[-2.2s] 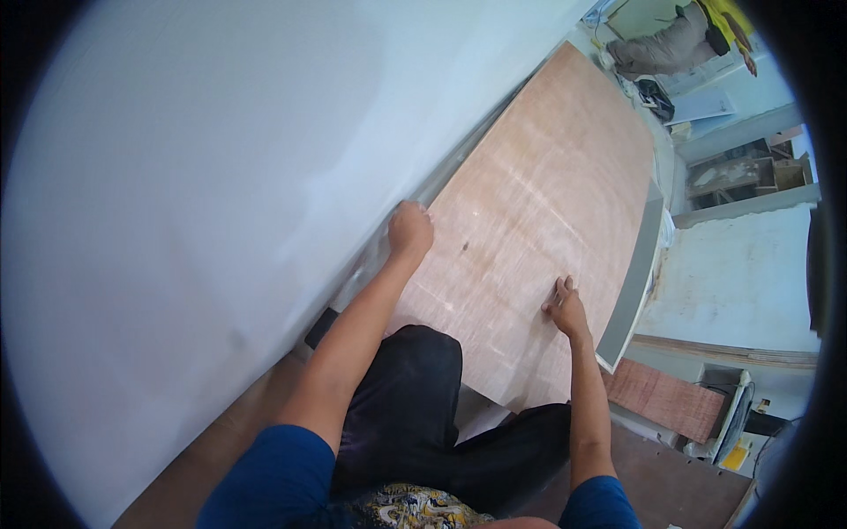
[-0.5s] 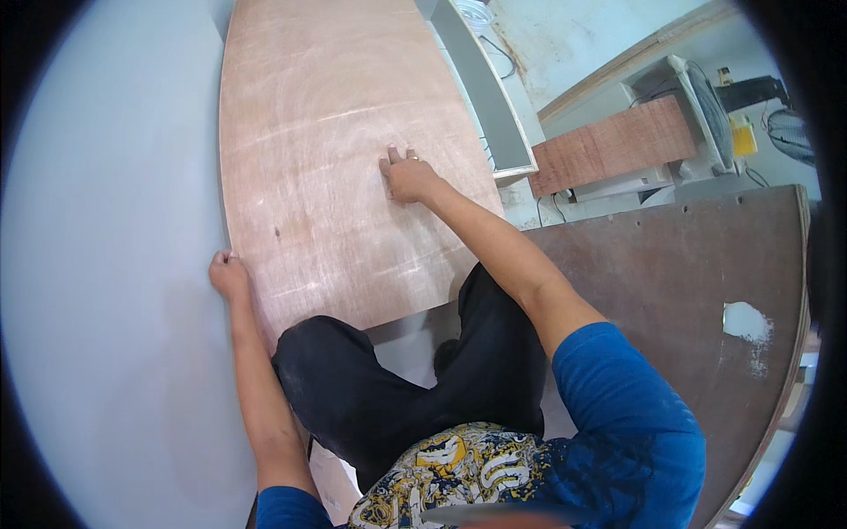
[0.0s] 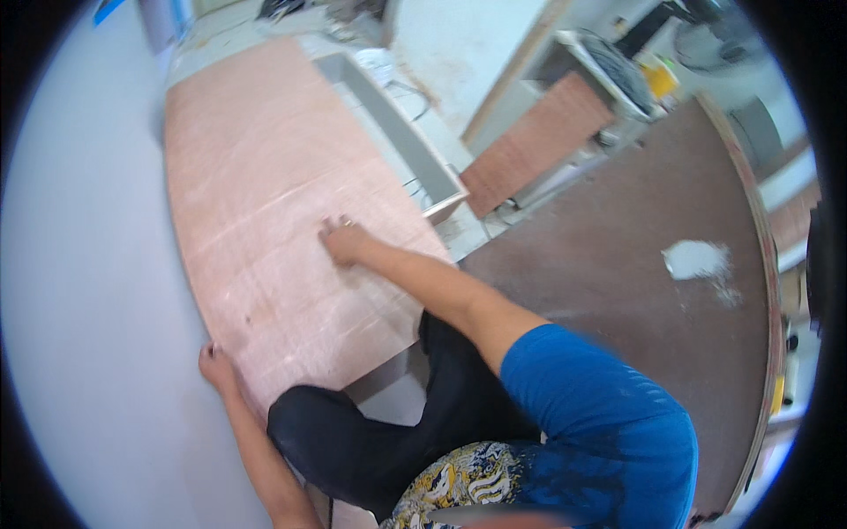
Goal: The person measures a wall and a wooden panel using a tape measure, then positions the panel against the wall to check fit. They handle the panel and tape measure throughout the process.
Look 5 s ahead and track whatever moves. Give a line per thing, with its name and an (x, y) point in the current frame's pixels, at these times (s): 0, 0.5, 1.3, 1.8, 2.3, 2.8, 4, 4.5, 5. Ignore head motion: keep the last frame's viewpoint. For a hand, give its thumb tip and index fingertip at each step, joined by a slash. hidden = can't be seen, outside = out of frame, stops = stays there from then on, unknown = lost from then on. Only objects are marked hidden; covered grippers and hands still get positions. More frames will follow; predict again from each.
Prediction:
left hand: (220, 345)/(219, 342) (224, 339)/(225, 340) (379, 514)/(367, 488) (482, 525)/(464, 492) outside outside (703, 510)/(702, 485) (690, 464)/(683, 453) (711, 442)/(702, 440)
right hand: (345, 256)/(330, 233) (338, 344)/(330, 312) (631, 503)/(586, 480) (620, 518)/(569, 514) outside/(561, 523) outside unknown

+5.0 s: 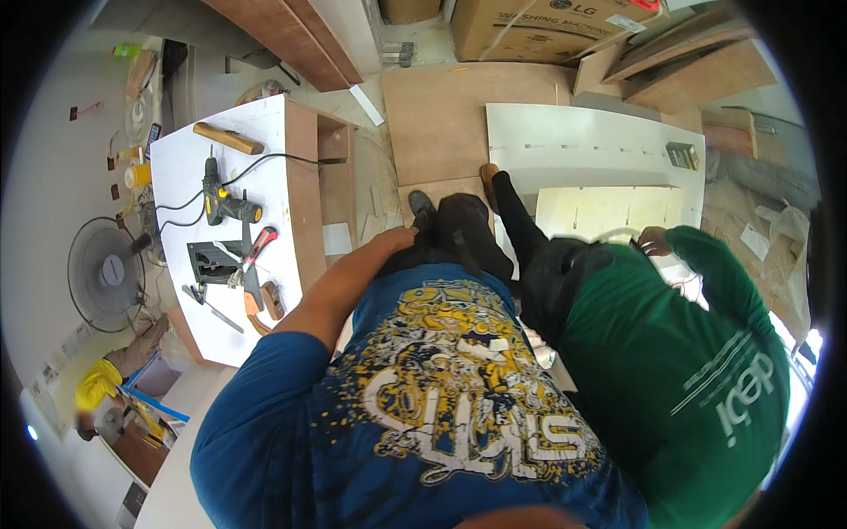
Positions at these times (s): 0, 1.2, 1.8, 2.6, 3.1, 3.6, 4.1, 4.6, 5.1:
yellow pencil: hidden hidden (453, 109) (392, 317) (410, 401) (361, 414) (324, 397) (324, 365) hidden
left hand: (412, 245)/(413, 239) (429, 179)/(413, 180) (453, 189)/(441, 199) (403, 318)/(404, 309) (413, 401)/(412, 399) (364, 414)/(364, 413) (325, 394)/(327, 395) (325, 364)/(323, 361) (314, 355)/(312, 353)
right hand: (484, 221)/(488, 217) (462, 78)/(461, 73) (448, 106)/(431, 99) (390, 320)/(378, 315) (362, 390)/(355, 390) (319, 434)/(315, 430) (290, 403)/(284, 397) (272, 362)/(265, 361) (278, 360)/(269, 359)

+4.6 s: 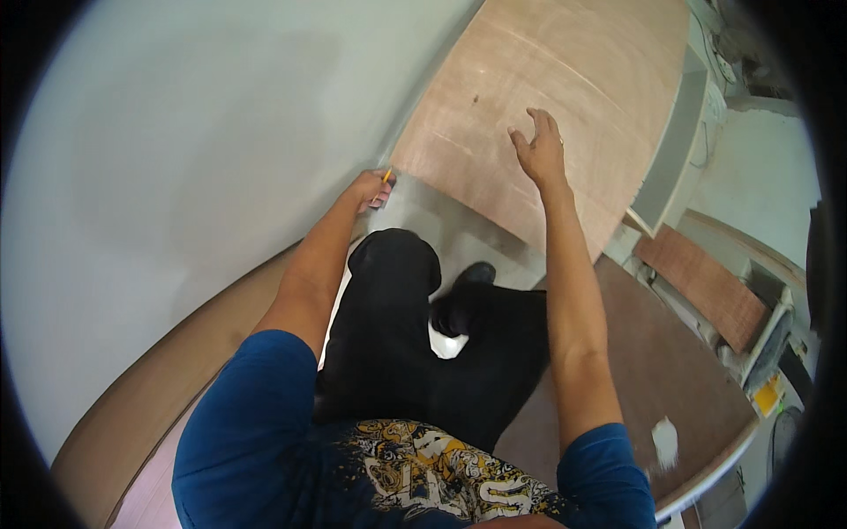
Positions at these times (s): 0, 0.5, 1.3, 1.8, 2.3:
yellow pencil: (386, 176) hidden hidden hidden (422, 110)
left hand: (387, 188)/(394, 179) (416, 153)/(421, 150) (416, 138)/(423, 137) (423, 127)/(431, 126) (429, 120)/(436, 119)
right hand: (515, 133)/(532, 110) (481, 93)/(497, 72) (479, 96)/(497, 74) unknown

